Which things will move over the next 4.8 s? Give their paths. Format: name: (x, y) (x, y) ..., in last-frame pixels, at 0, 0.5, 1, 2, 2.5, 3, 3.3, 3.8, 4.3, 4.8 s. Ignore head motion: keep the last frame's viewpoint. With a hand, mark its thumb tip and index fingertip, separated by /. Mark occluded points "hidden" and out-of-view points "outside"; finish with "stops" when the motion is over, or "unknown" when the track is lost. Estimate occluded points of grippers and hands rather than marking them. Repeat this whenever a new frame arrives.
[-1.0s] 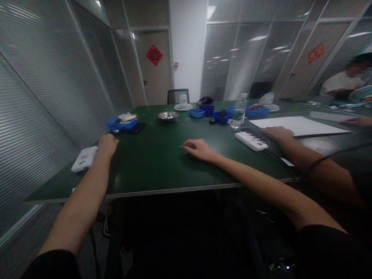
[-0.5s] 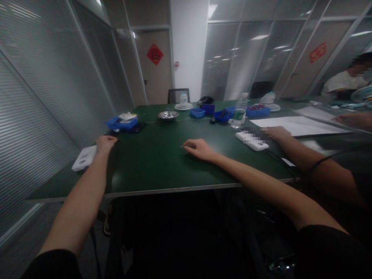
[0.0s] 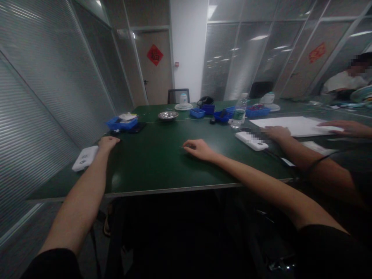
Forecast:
small black plastic part: (119, 141) (170, 148) (176, 150) (177, 150) (178, 150) (170, 145) (133, 139) hidden hidden hidden
small black plastic part: hidden hidden hidden hidden hidden hidden hidden hidden (126, 138) (169, 147)
left hand: (120, 140)/(118, 142) (168, 151)/(170, 148) (174, 151)/(176, 150) (177, 154)/(181, 152) (177, 153)/(178, 152) (167, 147)/(169, 144) (132, 140)/(133, 138) (121, 140)/(124, 138) (127, 139)/(125, 137) (167, 148)/(171, 142)

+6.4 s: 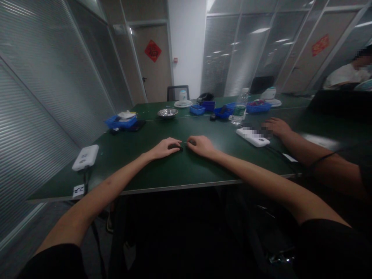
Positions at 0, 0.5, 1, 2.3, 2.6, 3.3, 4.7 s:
small black plastic part: hidden hidden hidden hidden hidden (124, 137) (176, 147)
left hand: (179, 150)/(181, 148) (179, 149)/(182, 146) (178, 152)/(181, 150) (132, 140)/(131, 141) (124, 136)/(123, 136) (124, 137)/(123, 137) (176, 149)/(177, 146)

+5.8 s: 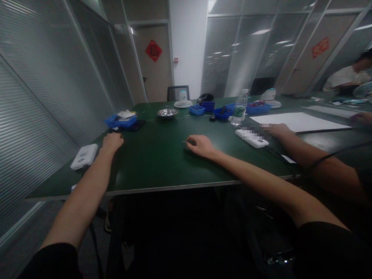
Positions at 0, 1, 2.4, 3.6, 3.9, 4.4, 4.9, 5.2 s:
small black plastic part: hidden (116, 139) (175, 146) (177, 149) (179, 147) (148, 137) hidden hidden
left hand: (123, 141)/(123, 139) (117, 140)/(114, 138) (173, 148)/(175, 146) (176, 150)/(179, 144) (178, 148)/(180, 147) (147, 139)/(149, 136) (125, 138)/(125, 135) (130, 138)/(131, 136)

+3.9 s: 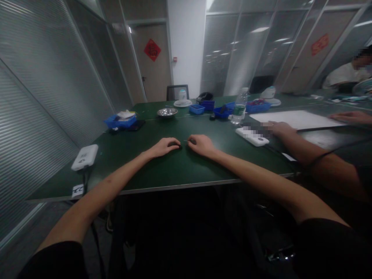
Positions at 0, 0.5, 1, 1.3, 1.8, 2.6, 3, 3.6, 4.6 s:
small screwdriver: (189, 141) (190, 141) (190, 141) (188, 141) (184, 146) (185, 147) (188, 141) stops
small black plastic part: (180, 146) (148, 137) hidden hidden hidden hidden hidden hidden hidden
small black plastic part: hidden hidden hidden (130, 137) (175, 146) (178, 147) (176, 147) (168, 141) hidden
left hand: (178, 148)/(180, 146) (147, 139)/(149, 136) (125, 138)/(126, 136) (131, 138)/(131, 136) (174, 146)/(177, 143) (176, 148)/(179, 146) (175, 148)/(179, 141) (165, 142)/(168, 140) (119, 139)/(120, 137)
right hand: (189, 143)/(189, 142) (189, 143)/(189, 142) (189, 144)/(189, 142) (188, 145)/(188, 143) (185, 149)/(184, 146) (185, 150)/(182, 147) (187, 144)/(186, 142) stops

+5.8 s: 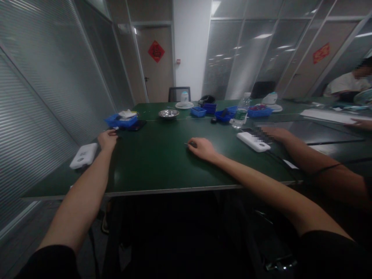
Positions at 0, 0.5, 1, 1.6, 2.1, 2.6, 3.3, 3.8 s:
small black plastic part: hidden hidden hidden hidden hidden hidden (122, 138) (178, 148)

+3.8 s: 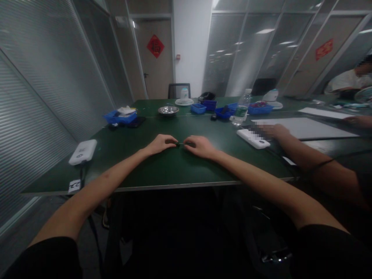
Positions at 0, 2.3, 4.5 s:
left hand: (176, 146)/(177, 143) (116, 139)/(117, 134) (114, 136)/(113, 131)

